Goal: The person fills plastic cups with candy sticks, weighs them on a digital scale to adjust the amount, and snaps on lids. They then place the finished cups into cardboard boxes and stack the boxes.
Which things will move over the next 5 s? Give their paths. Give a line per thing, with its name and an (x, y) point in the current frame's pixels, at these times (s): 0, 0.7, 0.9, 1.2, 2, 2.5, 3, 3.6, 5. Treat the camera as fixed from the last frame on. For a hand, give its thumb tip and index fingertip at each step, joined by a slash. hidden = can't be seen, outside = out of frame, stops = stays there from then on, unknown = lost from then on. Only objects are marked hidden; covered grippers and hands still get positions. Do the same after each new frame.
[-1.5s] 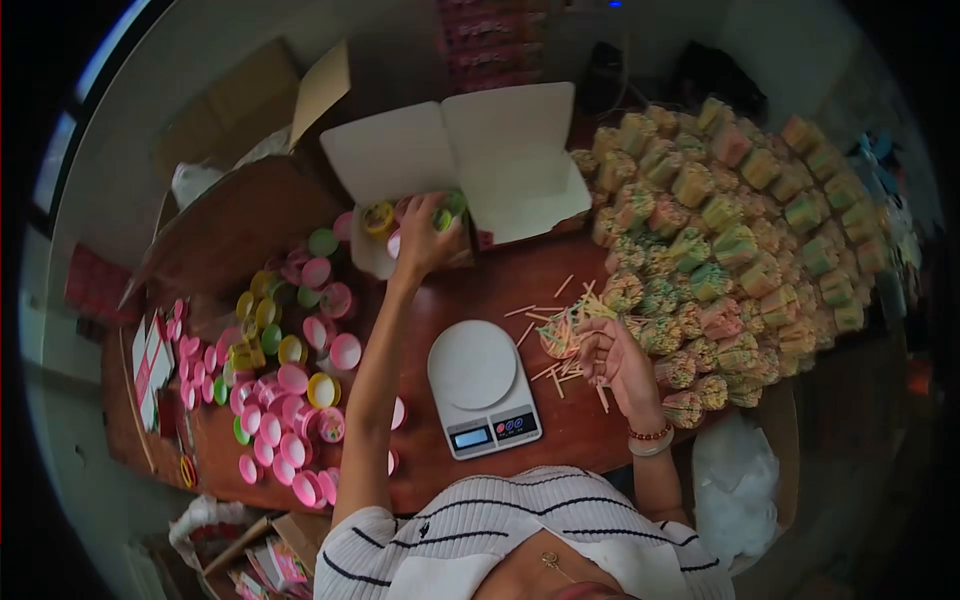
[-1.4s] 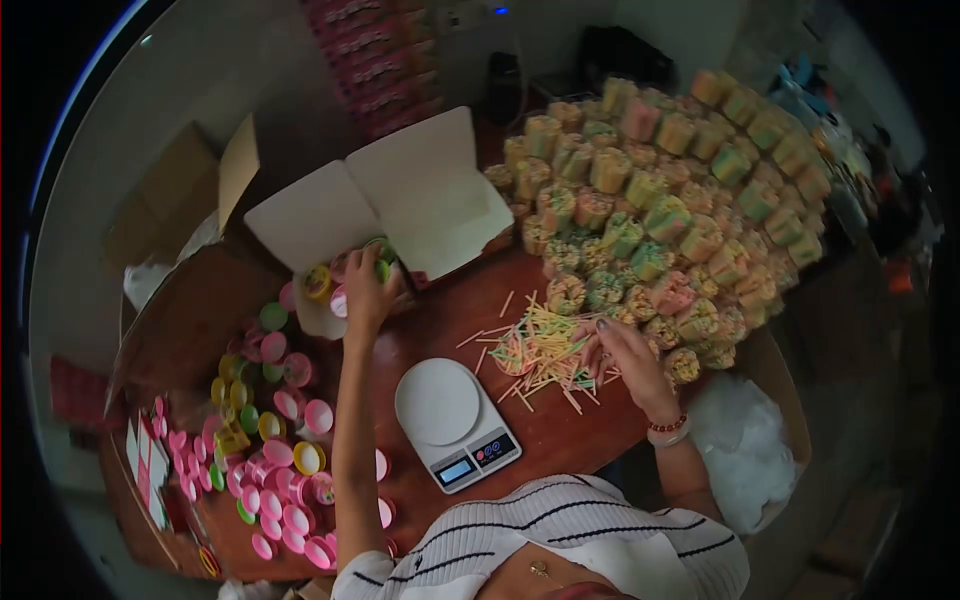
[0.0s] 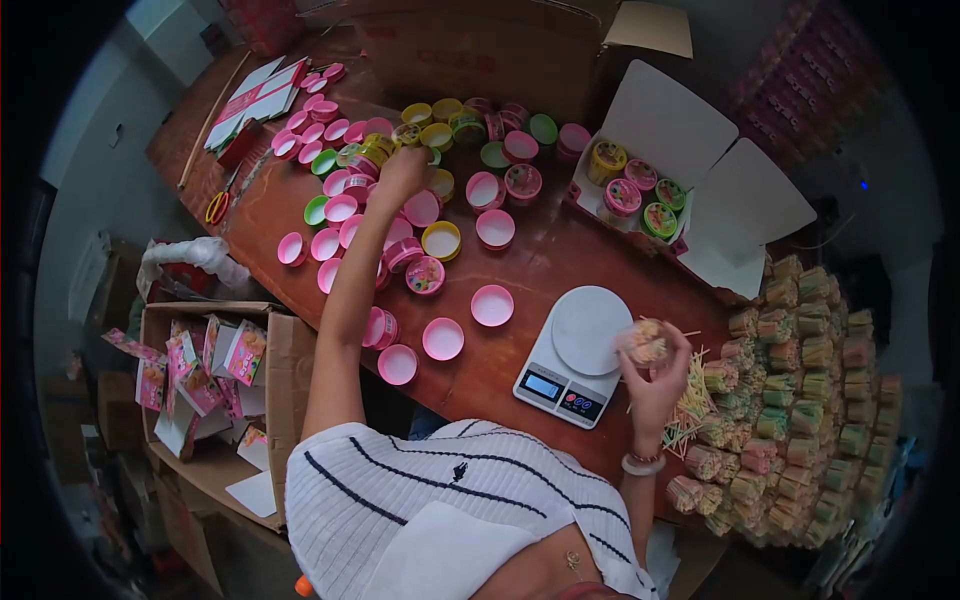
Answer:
clear cup of candy sticks: (645, 343) (607, 334) (607, 334) (607, 334) (650, 371) (649, 357) (610, 342) (612, 344) (643, 365)
yellow plastic lid: (406, 136) (411, 140) (424, 145) (453, 210) hidden hidden hidden (512, 291) hidden
left hand: (437, 169)/(428, 158) (440, 185)/(439, 152) (437, 158)/(418, 132) (441, 217)/(466, 194) (648, 395)/(672, 352) (641, 381)/(663, 337) (593, 363)/(604, 315) (483, 257)/(529, 263) (622, 389)/(638, 338)
right hand: (628, 357)/(669, 328) (659, 391)/(697, 374) (668, 391)/(699, 376) (628, 360)/(668, 328) (696, 361)/(669, 328) (691, 358)/(674, 326) (651, 332)/(643, 307) (690, 367)/(712, 349) (687, 356)/(660, 320)

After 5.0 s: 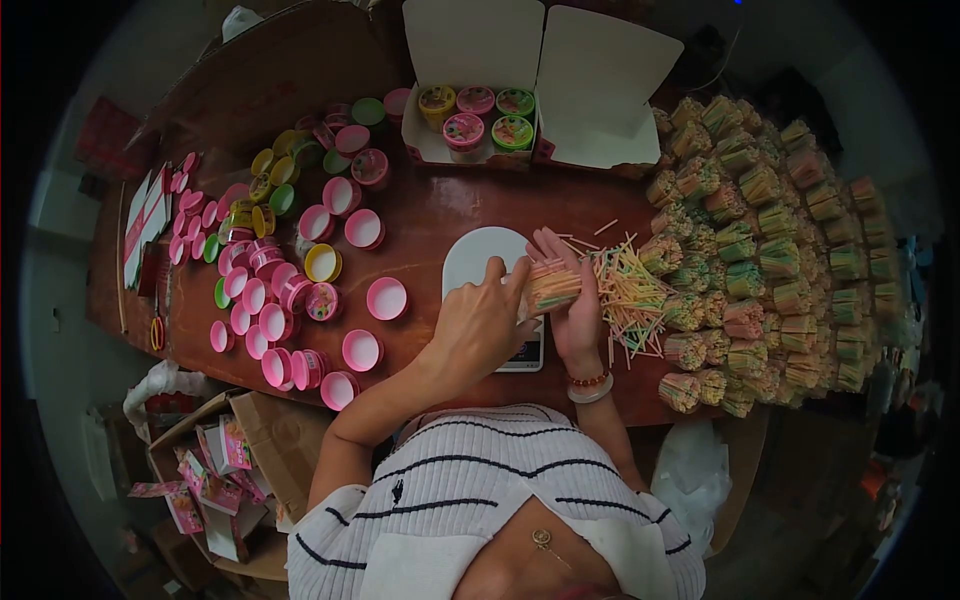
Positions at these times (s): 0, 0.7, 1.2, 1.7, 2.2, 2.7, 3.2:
clear cup of candy sticks: (546, 286) (505, 286) (505, 286) (505, 283) (524, 305) (517, 299) (524, 289)
yellow plastic lid: hidden (363, 322) (348, 293) (366, 295) (490, 285) (485, 286) (495, 272)
left hand: (530, 323)/(520, 263) (337, 279)/(373, 258) (319, 289)/(339, 257) (333, 283)/(357, 255) (515, 297)/(520, 253) (513, 302)/(524, 255) (523, 284)/(526, 236)
right hand: (589, 256)/(545, 232) (647, 267)/(645, 239) (561, 279)/(564, 255) (499, 304)/(495, 279) (494, 327)/(531, 272) (566, 300)/(537, 249) (561, 289)/(497, 269)

